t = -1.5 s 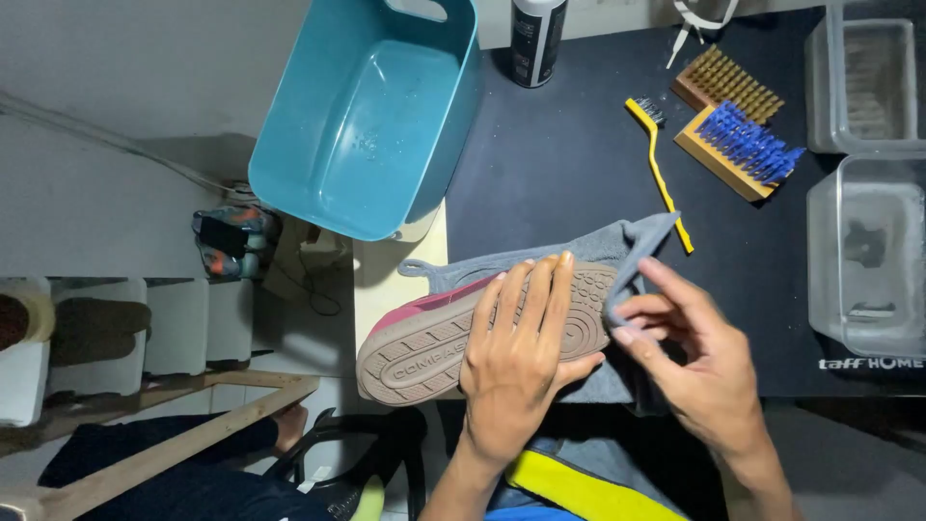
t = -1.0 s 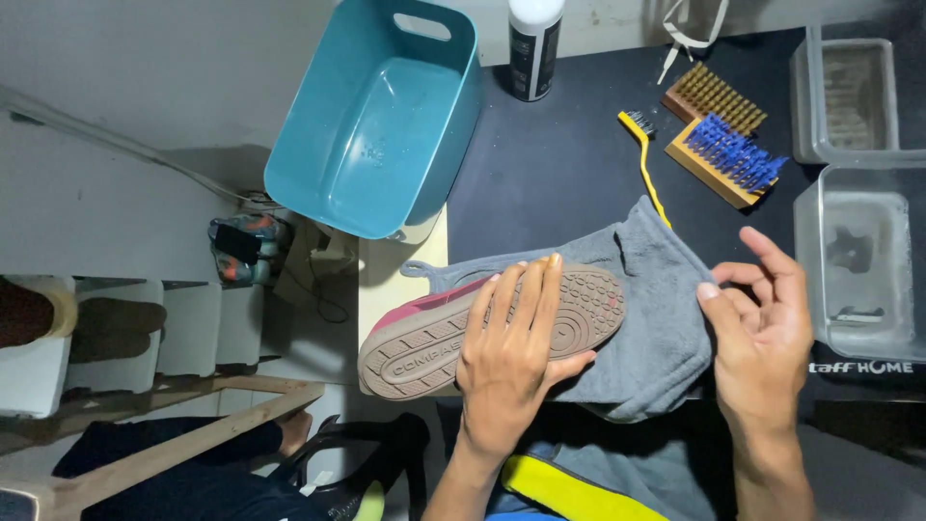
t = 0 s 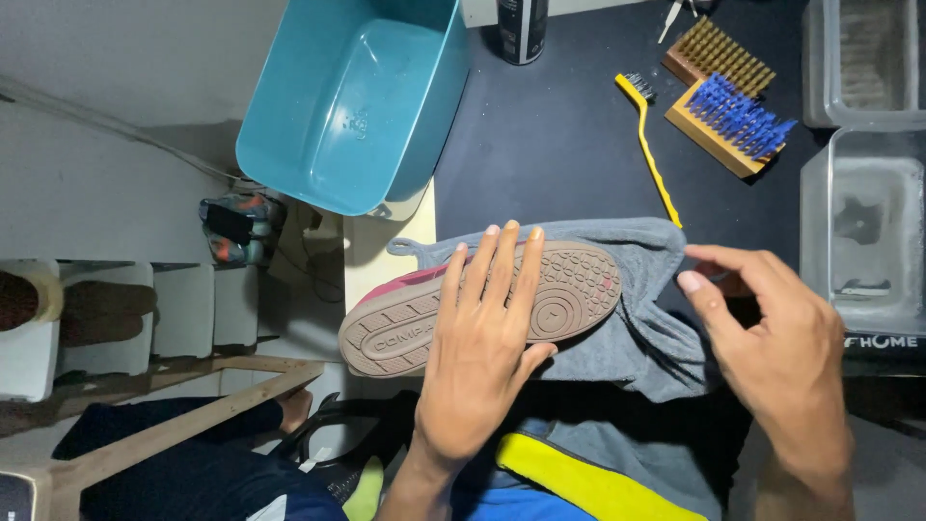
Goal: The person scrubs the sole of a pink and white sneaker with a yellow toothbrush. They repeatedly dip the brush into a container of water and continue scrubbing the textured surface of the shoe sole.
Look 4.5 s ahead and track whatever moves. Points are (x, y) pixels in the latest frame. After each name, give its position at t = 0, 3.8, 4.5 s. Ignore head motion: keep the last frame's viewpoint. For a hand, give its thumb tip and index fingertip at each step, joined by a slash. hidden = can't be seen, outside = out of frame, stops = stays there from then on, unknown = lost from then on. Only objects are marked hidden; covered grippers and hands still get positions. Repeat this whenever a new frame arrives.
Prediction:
yellow toothbrush: (645, 148) hidden (651, 312)
left hand: (557, 351)/(539, 235) (561, 359)/(517, 243) (538, 366)/(521, 253)

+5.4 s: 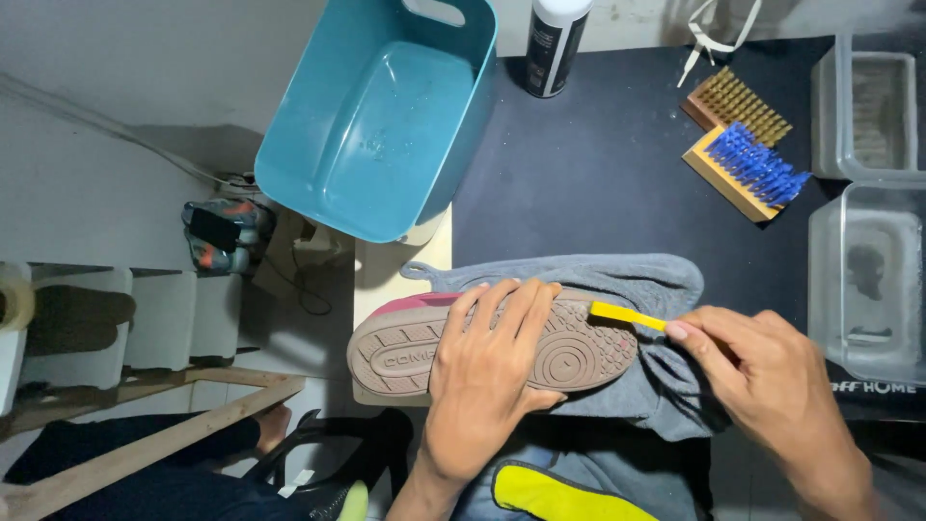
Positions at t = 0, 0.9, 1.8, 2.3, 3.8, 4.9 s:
yellow toothbrush: (666, 327) (623, 334) (671, 371) (673, 374) (632, 327) (560, 303)
left hand: (564, 409)/(550, 289) (567, 411)/(549, 293) (566, 413)/(548, 295) (566, 415)/(548, 295) (566, 408)/(547, 288) (568, 404)/(535, 263)
right hand: (677, 336)/(672, 338) (639, 346)/(636, 353) (681, 377)/(679, 388) (683, 378)/(684, 393) (645, 330)/(647, 350) (590, 330)/(557, 294)

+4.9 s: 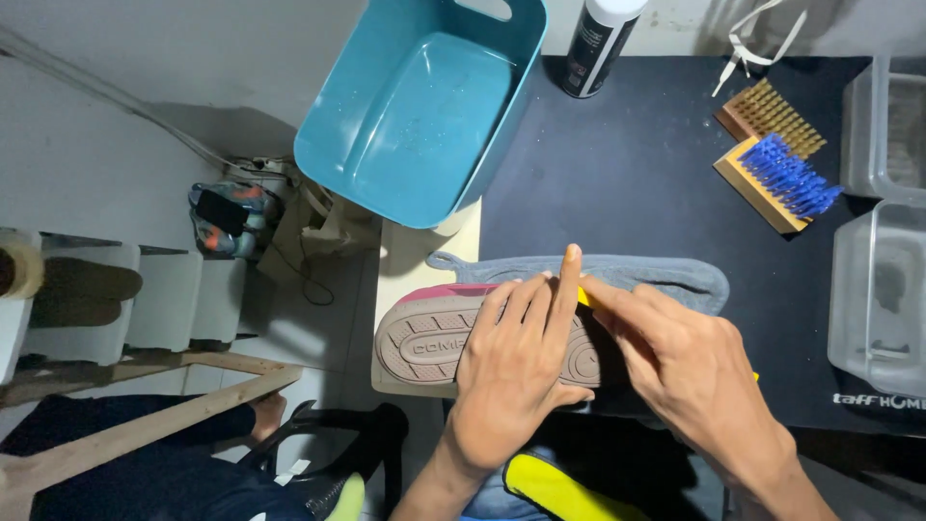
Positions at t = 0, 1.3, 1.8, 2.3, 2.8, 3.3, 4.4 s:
yellow toothbrush: (590, 298) (597, 301) (593, 301) (633, 303) (721, 359) (919, 299) (669, 347)
left hand: (590, 399)/(574, 256) (587, 404)/(584, 264) (588, 403)/(586, 265) (589, 402)/(591, 264) (591, 403)/(590, 265) (589, 411)/(588, 275) (600, 402)/(589, 283)
right hand: (619, 326)/(587, 289) (623, 327)/(588, 276) (617, 319)/(583, 276) (651, 323)/(621, 281) (729, 371)/(719, 323) outside (641, 336)/(654, 338)

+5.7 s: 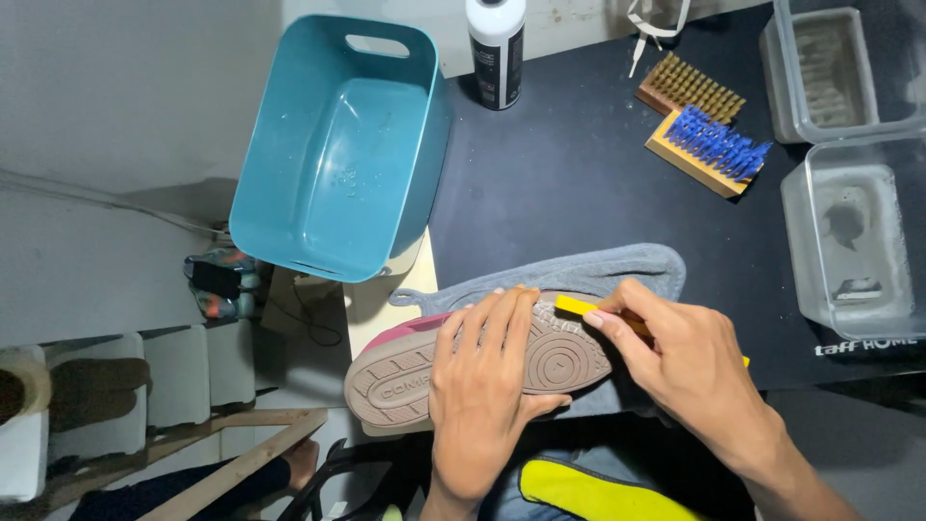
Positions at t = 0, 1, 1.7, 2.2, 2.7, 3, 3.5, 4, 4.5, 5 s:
yellow toothbrush: (629, 323) (567, 328) (570, 325) (555, 323) (623, 361) (586, 318) (608, 314) (642, 311) (669, 330) (666, 351)
left hand: (569, 409)/(531, 293) (566, 405)/(529, 294) (567, 408)/(527, 293) (573, 410)/(507, 278) (572, 409)/(514, 284) (573, 413)/(508, 279) (575, 411)/(515, 282) stops
right hand: (599, 323)/(611, 326) (580, 339)/(611, 346) (584, 339)/(605, 342) (567, 334)/(590, 340) (589, 354)/(607, 352) (591, 326)/(610, 329) (573, 312)/(598, 318) (600, 312)/(627, 319) (625, 327)/(644, 334) (625, 348)/(647, 355)

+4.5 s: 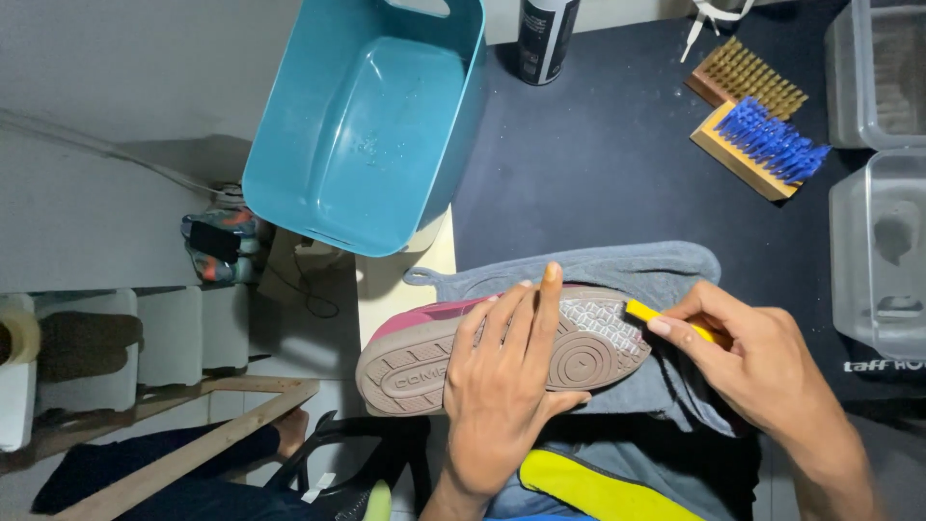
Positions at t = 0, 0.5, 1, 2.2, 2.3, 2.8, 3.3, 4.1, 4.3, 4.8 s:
yellow toothbrush: (700, 334) (694, 356) (604, 330) (609, 387) (605, 362) (619, 378) (624, 386) (584, 309) (608, 370) (627, 332)
right hand: (654, 327)/(671, 336) (651, 349)/(672, 358) (615, 350)/(635, 361) (613, 398)/(634, 408) (610, 375)/(636, 386) (619, 387)/(648, 397) (627, 397)/(655, 402) (592, 330)/(626, 341) (612, 379)/(641, 387) (628, 347)/(652, 358)

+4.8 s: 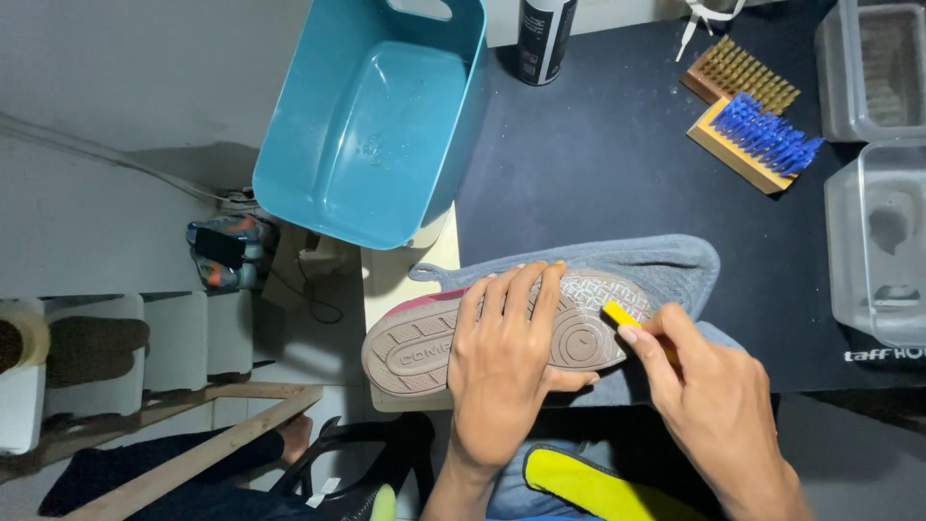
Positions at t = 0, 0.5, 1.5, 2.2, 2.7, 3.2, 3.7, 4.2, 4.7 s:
yellow toothbrush: (629, 323) (615, 309) outside (790, 309) (670, 354) (601, 307) (602, 297) (600, 297) (587, 310)
right hand: (630, 338)/(655, 348) (619, 329)/(644, 340) outside unknown

